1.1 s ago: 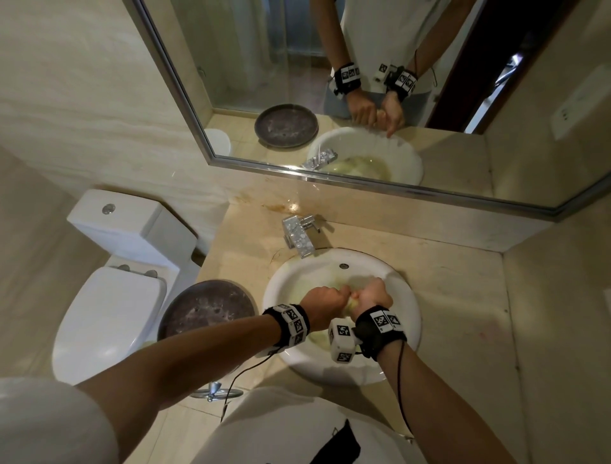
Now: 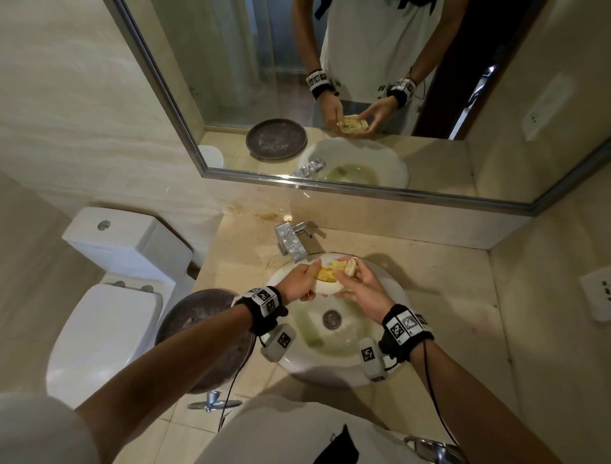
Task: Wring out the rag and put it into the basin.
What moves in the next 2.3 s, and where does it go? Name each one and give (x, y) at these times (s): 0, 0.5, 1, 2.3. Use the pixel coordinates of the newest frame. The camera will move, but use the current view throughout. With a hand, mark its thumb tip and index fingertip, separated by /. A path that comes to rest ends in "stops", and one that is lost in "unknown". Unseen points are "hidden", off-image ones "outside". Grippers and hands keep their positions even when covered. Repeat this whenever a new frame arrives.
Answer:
yellow and white rag: (333, 275) (335, 288) (274, 310) (194, 338)
left hand: (323, 259)/(324, 290) (334, 303)/(328, 289) (270, 314)/(270, 312) (183, 334)/(179, 335)
right hand: (336, 274)/(339, 265) (341, 306)/(341, 280) (272, 310)/(285, 300) (216, 338)/(199, 330)

